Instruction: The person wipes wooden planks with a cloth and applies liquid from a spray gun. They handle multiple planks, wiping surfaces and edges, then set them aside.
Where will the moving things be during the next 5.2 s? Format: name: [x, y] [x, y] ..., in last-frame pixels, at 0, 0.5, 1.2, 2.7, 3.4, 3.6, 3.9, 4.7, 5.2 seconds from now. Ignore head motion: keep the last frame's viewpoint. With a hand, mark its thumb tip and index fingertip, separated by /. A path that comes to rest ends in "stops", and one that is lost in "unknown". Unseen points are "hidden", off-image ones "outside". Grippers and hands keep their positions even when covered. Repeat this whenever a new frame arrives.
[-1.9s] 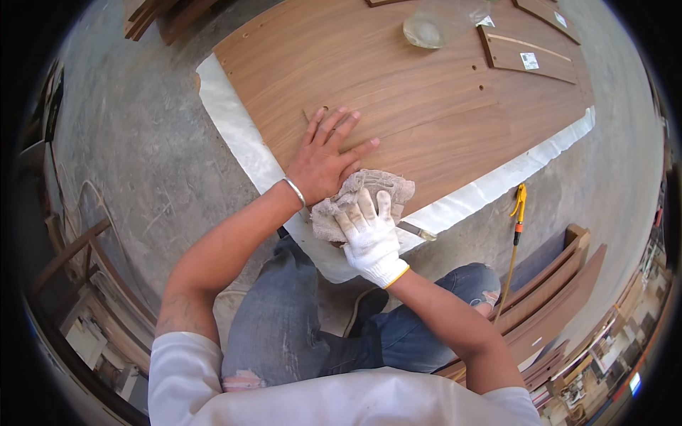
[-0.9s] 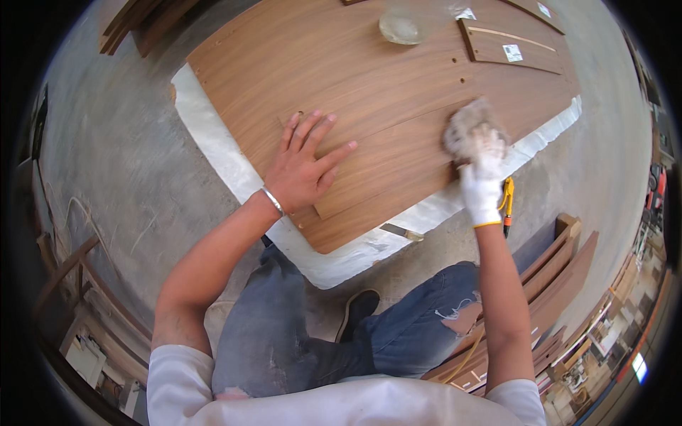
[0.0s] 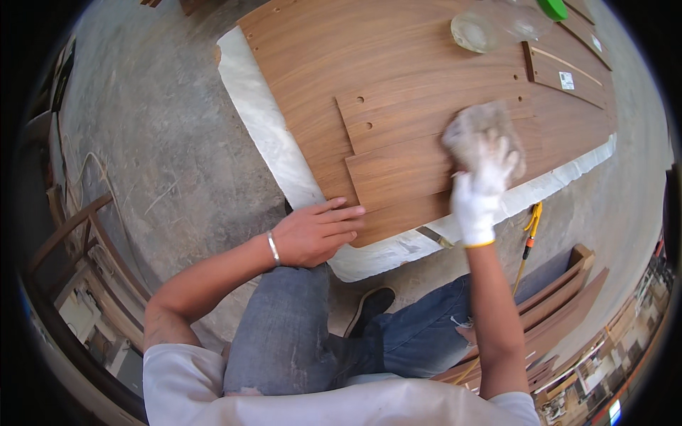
beige wiping cloth: [482, 138] [384, 249] [430, 22] [390, 32] stops
short grooved wooden plank with plain back: [448, 162] [448, 162] [448, 162] [452, 166] [445, 159] [440, 156] [435, 143] [563, 273] [508, 366]
short grooved wooden plank with drilled holes: [437, 106] [437, 106] [437, 106] [441, 128] [451, 146] [449, 150] [448, 140] [555, 286] [500, 367]
left hand: [337, 237]/[355, 224] [326, 201]/[347, 188] [338, 224]/[365, 211] [387, 155]/[368, 104] [381, 181]/[367, 162] [385, 173]/[381, 138] [395, 159]/[376, 126] [547, 271]/[567, 268] [477, 187]/[499, 159]
right hand: [463, 173]/[480, 133] [404, 281]/[405, 258] [416, 46]/[452, 5] [413, 224]/[432, 200] [406, 208]/[424, 194] [407, 199]/[424, 188] [420, 190]/[420, 188] [564, 275]/[555, 267] [502, 368]/[492, 368]

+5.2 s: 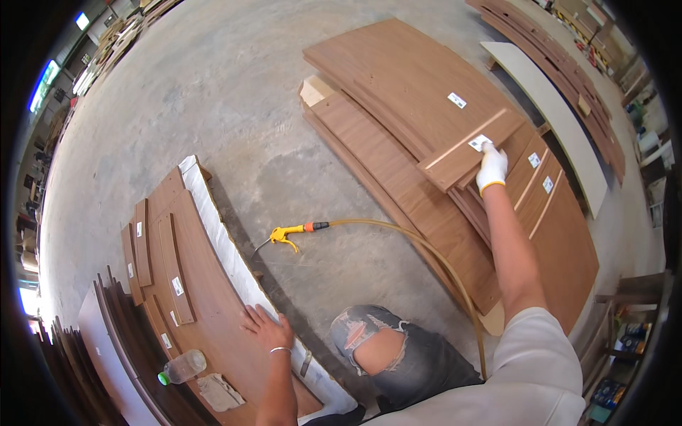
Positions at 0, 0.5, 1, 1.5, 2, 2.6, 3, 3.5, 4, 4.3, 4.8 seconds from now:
beige wiping cloth: [220, 392] [220, 392] [220, 392] [220, 392] [220, 392] [220, 392] [220, 392] [220, 392] [217, 390] [216, 385] [227, 376]
short grooved wooden plank with plain back: [471, 149] [496, 147] [485, 141] [478, 127] [482, 132] [479, 146] stops
short grooved wooden plank with drilled holes: [478, 160] [505, 156] stops
right hand: [485, 140]/[495, 145] [508, 139]/[512, 144] [468, 126]/[490, 120] [462, 110]/[470, 107] [454, 126]/[466, 115] [446, 136]/[452, 125] [452, 132]/[451, 116] [420, 143]/[417, 128] [452, 301]/[450, 295] [427, 270]/[422, 266] [253, 337]/[245, 335]

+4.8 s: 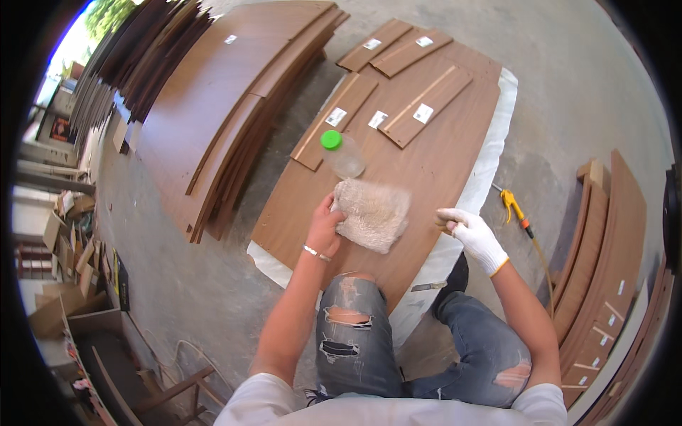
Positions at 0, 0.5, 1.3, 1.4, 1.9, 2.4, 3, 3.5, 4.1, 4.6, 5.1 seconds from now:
beige wiping cloth: [372, 214] [418, 187] [487, 219] [482, 222] [467, 223] [438, 233] [435, 233] [463, 229] [448, 228] [450, 229] [504, 198]
short grooved wooden plank with label and plain back: [427, 105] [427, 105] [428, 100] [422, 99] [435, 205] [431, 212] stops
short grooved wooden plank with label and drilled holes: [336, 119] [336, 119] [336, 119] [336, 119] [336, 119] [330, 112] [259, 211] [382, 189] [406, 183] [399, 187] [394, 191]
left hand: [345, 216]/[346, 191] [396, 202]/[397, 177] [406, 144]/[398, 118] [399, 143]/[393, 115] [385, 254]/[379, 226] [317, 161]/[304, 145] [274, 259]/[271, 253] [360, 255]/[326, 222] [402, 230]/[396, 198] [396, 233]/[392, 202] [352, 164]/[320, 142]
right hand: [449, 227]/[438, 216] [455, 224]/[441, 214] [489, 231]/[485, 217] [488, 235]/[483, 221] [472, 235]/[468, 223] [442, 242]/[433, 231] [440, 241]/[430, 231] [469, 239]/[458, 227] [452, 237]/[442, 229] [458, 239]/[451, 226] [509, 215]/[503, 203]

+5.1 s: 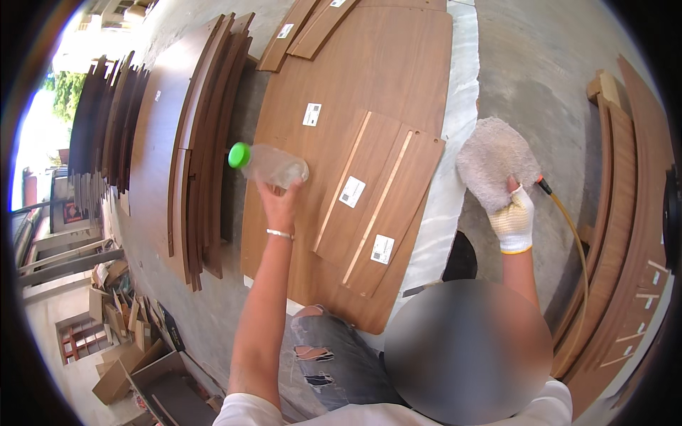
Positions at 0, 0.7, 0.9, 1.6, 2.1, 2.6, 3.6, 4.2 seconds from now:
beige wiping cloth: [496, 162] [471, 157] [472, 159] [451, 165] [480, 165] [394, 206] [363, 140] [383, 106]
clear plastic bottle with green cap: [271, 166] [415, 118] [401, 123] [377, 176] [276, 156] stops
left hand: [300, 177]/[265, 164] [385, 121]/[403, 112] [368, 127]/[384, 119] [356, 186]/[363, 168] [293, 165]/[270, 149] [365, 238]/[334, 217] [378, 234]/[347, 217] unknown
right hand: [511, 178]/[503, 161] [495, 163]/[474, 148] [498, 165]/[476, 148] [486, 169]/[450, 151] [522, 173]/[498, 154] [400, 245]/[389, 211] [373, 167]/[361, 140] [375, 147]/[366, 124]

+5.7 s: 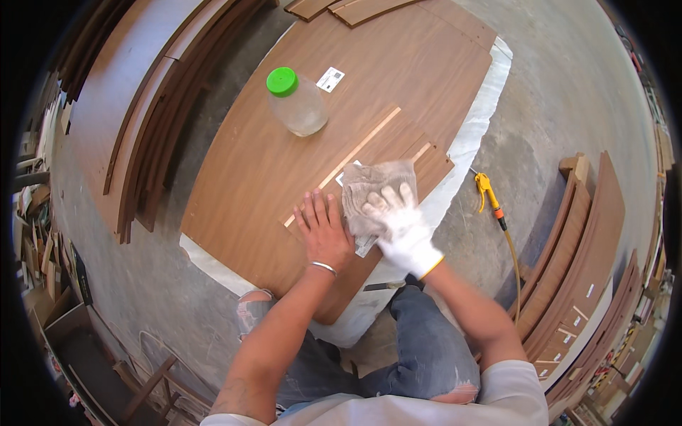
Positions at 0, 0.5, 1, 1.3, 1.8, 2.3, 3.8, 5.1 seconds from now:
beige wiping cloth: [378, 194] [420, 127] [284, 231] [299, 228] [287, 229] [327, 169] [331, 240] [427, 185]
left hand: [348, 224]/[329, 195] [358, 224]/[344, 192] [414, 219]/[399, 179] [409, 210]/[398, 177] [408, 208]/[398, 176] [412, 212]/[401, 182] [374, 190]/[392, 167] unknown
right hand: [383, 229]/[371, 203] [412, 162]/[418, 133] [306, 254]/[291, 240] [329, 241]/[305, 233] [319, 245]/[300, 242] [362, 177]/[357, 166] [338, 262]/[331, 248] [443, 208]/[431, 192]

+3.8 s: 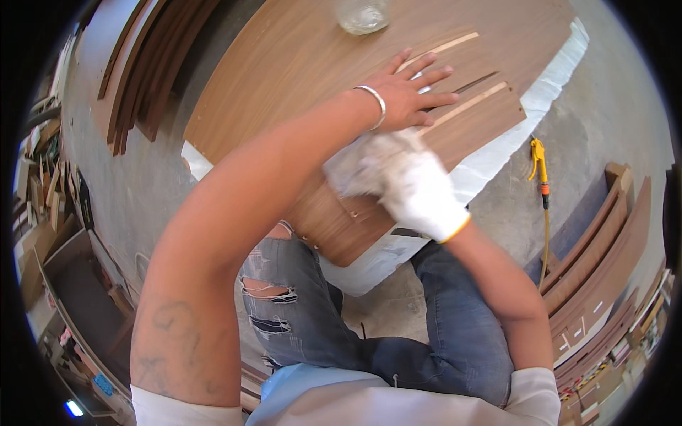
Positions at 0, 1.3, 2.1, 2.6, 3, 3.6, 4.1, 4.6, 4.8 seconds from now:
beige wiping cloth: [368, 165] [490, 131] [563, 153] [536, 157] [549, 163] [547, 172] [552, 175] [535, 155] [527, 147]
short grooved wooden plank with label and plain back: [442, 147] [442, 147] [440, 171] [441, 169] [457, 160] stops
short grooved wooden plank with label and drilled holes: [389, 101] [389, 101] [389, 101] [389, 101] [412, 82] [334, 81] [360, 114] [405, 106] [401, 108]
right hand: [371, 194]/[366, 175] [501, 163]/[494, 140] [579, 185]/[570, 165] [558, 183]/[551, 166] [567, 192]/[559, 171] [566, 199]/[559, 180] [569, 202]/[563, 182] [553, 177]/[545, 165] [535, 163]/[522, 167]

